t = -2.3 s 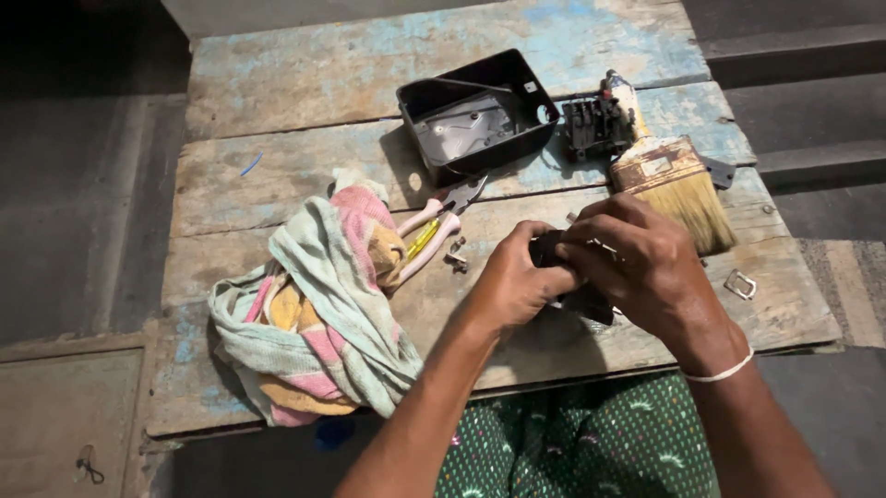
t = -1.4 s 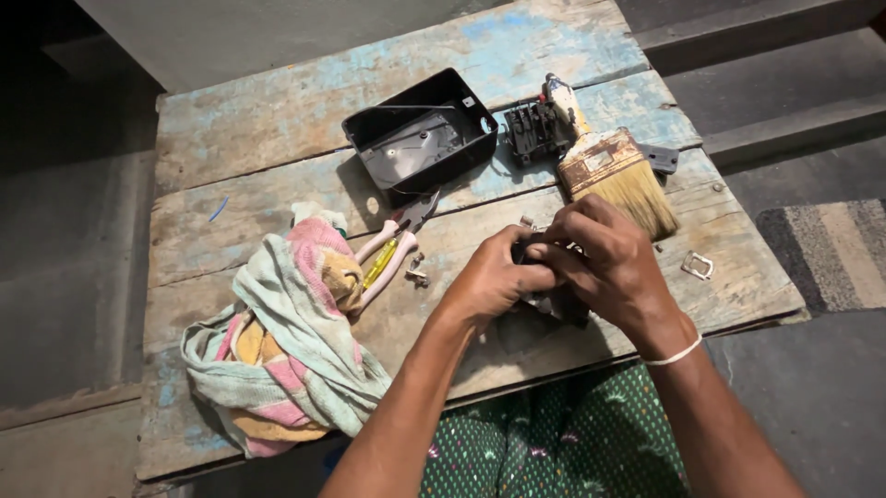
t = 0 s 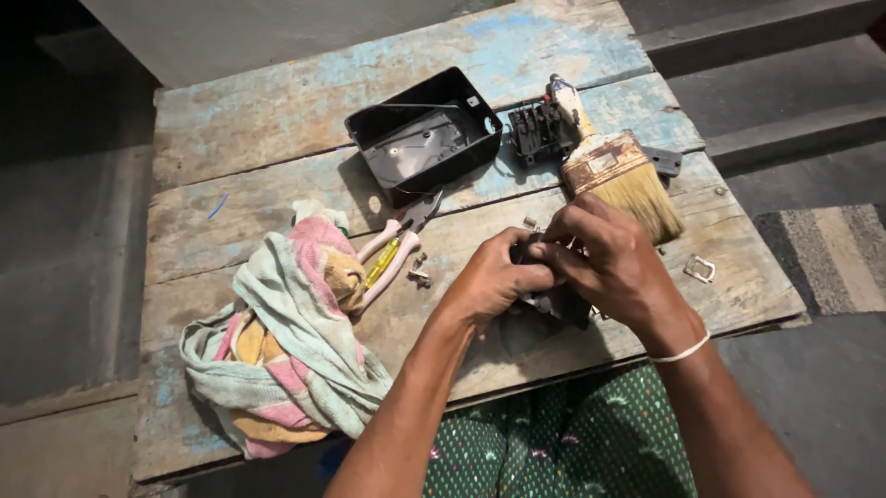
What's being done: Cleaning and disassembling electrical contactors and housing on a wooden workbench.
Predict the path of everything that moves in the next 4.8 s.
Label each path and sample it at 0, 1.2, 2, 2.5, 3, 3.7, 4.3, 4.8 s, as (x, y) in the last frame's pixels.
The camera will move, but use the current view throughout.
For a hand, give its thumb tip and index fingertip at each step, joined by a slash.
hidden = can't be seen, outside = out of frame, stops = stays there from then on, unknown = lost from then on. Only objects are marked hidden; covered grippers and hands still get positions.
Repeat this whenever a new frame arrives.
dark grey contactor body with metal base plate: (554, 286) (553, 289) (552, 289) (552, 288) (551, 288) (549, 274) (502, 252) (482, 237)
left hand: (552, 276)/(547, 248) (550, 280)/(549, 247) (550, 281)/(547, 250) (550, 279)/(548, 249) (549, 279)/(547, 247) (549, 274)/(536, 244) (495, 248)/(489, 219) (472, 234)/(464, 211)
right hand: (540, 251)/(557, 237) (541, 253)/(557, 240) (539, 252)/(553, 238) (541, 251)/(556, 242) (543, 256)/(538, 243) (630, 242)/(623, 240) (607, 250)/(616, 211) (625, 260)/(628, 234)

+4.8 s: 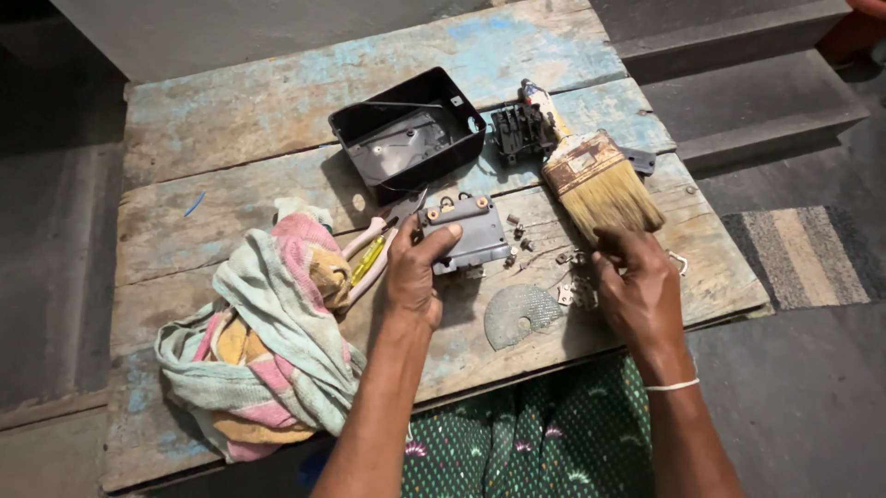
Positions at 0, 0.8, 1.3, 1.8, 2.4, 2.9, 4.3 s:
dark grey contactor body with metal base plate: (462, 232) (502, 257) stops
small metal contact piece: hidden hidden hidden (597, 261) (566, 263) stops
left hand: (453, 230)/(444, 207) (496, 254)/(485, 228) (499, 255)/(488, 229) (500, 256)/(489, 231) (502, 254)/(490, 229) (502, 252)/(489, 227) (491, 251)/(484, 226)
right hand: (600, 253)/(603, 227) (588, 262)/(580, 238) (579, 258)/(580, 246) (608, 262)/(598, 244) (583, 271)/(576, 252) (586, 273)/(574, 258) (576, 270)/(571, 255)

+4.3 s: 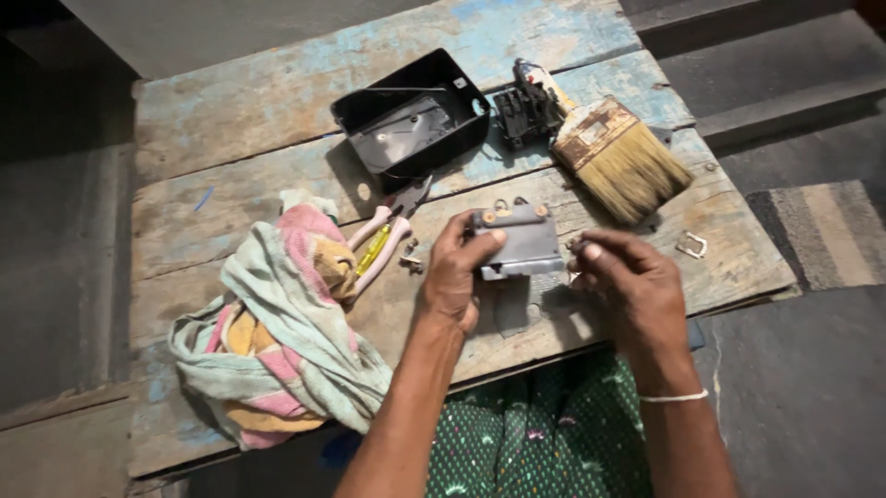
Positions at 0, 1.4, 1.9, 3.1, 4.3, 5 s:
dark grey contactor body with metal base plate: (516, 241) (434, 208) (437, 215) (466, 233) (482, 238) (484, 238)
small metal contact piece: (574, 245) hidden (619, 250) (585, 264) (578, 268) (573, 272)
left hand: (498, 236)/(492, 210) (403, 210)/(401, 194) (407, 216)/(408, 205) (438, 236)/(434, 220) (458, 242)/(459, 227) (459, 242)/(460, 226)
right hand: (588, 253)/(583, 238) (541, 283)/(548, 273) (628, 245)/(620, 252) (595, 267)/(582, 253) (588, 272)/(577, 258) (585, 272)/(573, 263)

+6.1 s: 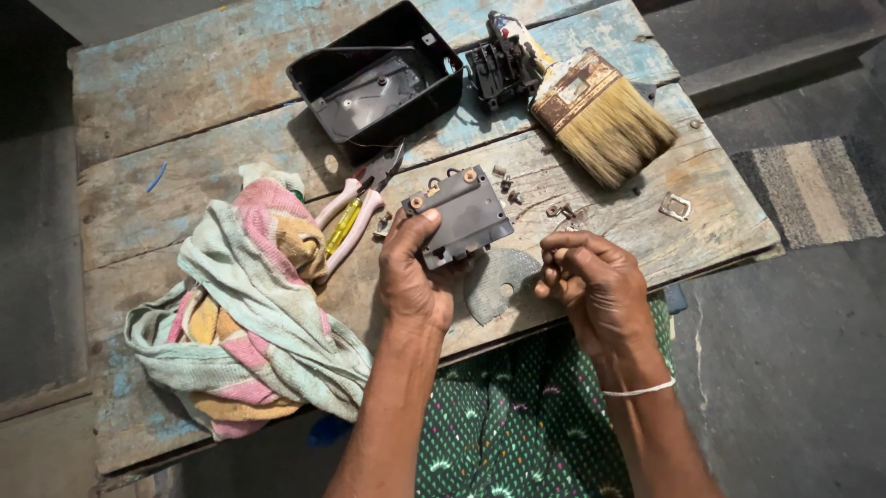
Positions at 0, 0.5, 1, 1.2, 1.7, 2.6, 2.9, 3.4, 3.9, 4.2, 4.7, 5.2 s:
dark grey contactor body with metal base plate: (460, 216) (463, 218) (461, 218) (461, 218) (467, 222) (480, 231) (478, 227) (489, 237) stops
small metal contact piece: (552, 253) (554, 243) (546, 228) (547, 230) (537, 224) (520, 233) hidden hidden hidden hidden hidden hidden
left hand: (430, 218)/(431, 202) (434, 221)/(435, 204) (432, 219)/(435, 202) (433, 219)/(434, 204) (445, 223)/(440, 205) (461, 236)/(441, 200) (459, 236)/(441, 200) (481, 249)/(452, 205) (483, 251)/(458, 207) (484, 249)/(457, 207) stops
right hand: (569, 247)/(550, 243) (561, 235)/(539, 237) (559, 228)/(539, 219) (559, 230)/(541, 220) (551, 226)/(543, 212) (523, 235)/(526, 225) (527, 232)/(528, 219) (540, 232)/(543, 222) stops

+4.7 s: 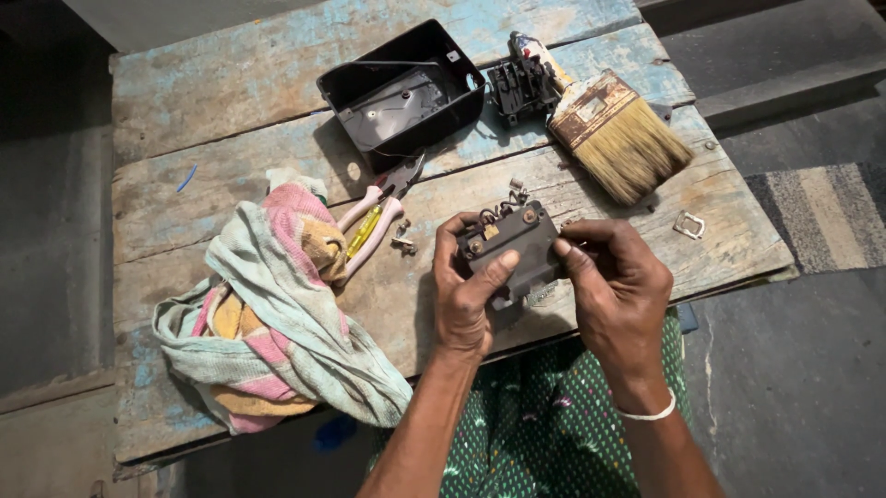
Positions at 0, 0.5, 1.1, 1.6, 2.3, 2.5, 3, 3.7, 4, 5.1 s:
right hand: (560, 244)/(565, 233) (561, 243)/(565, 231) (558, 248)/(560, 237) (554, 245)/(559, 236) (551, 242)/(559, 240) (549, 243)/(564, 250) (546, 243)/(569, 255) (550, 250)/(564, 247) (550, 256)/(554, 249) (548, 255)/(564, 253)

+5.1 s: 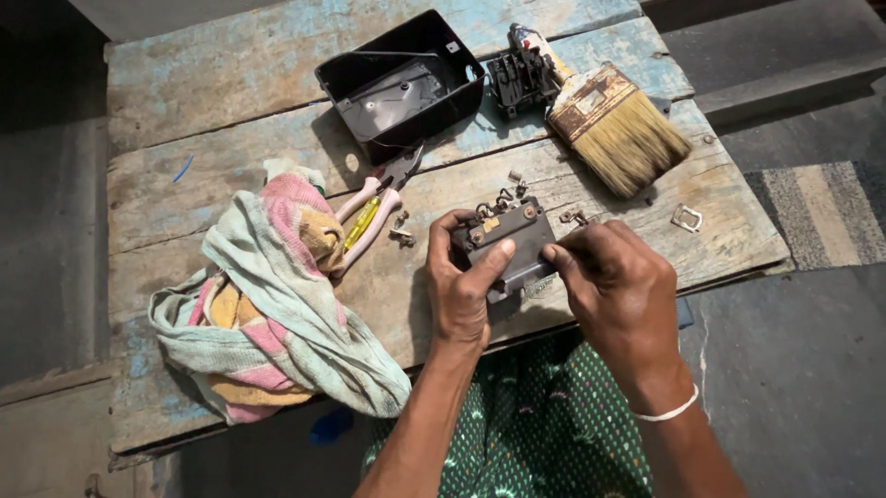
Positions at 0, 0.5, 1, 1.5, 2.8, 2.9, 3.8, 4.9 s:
left hand: (507, 248)/(475, 215) (509, 248)/(477, 216) (503, 247)/(472, 217) (504, 247)/(472, 213) (514, 261)/(472, 224) (505, 261)/(461, 207) (512, 254)/(507, 201) (509, 245)/(501, 200)
right hand: (549, 248)/(565, 247) (546, 242)/(571, 250) (548, 247)/(562, 248) (544, 242)/(565, 250) (555, 242)/(554, 235) (551, 243)/(549, 238) (537, 251)/(543, 239) (549, 244)/(552, 244)

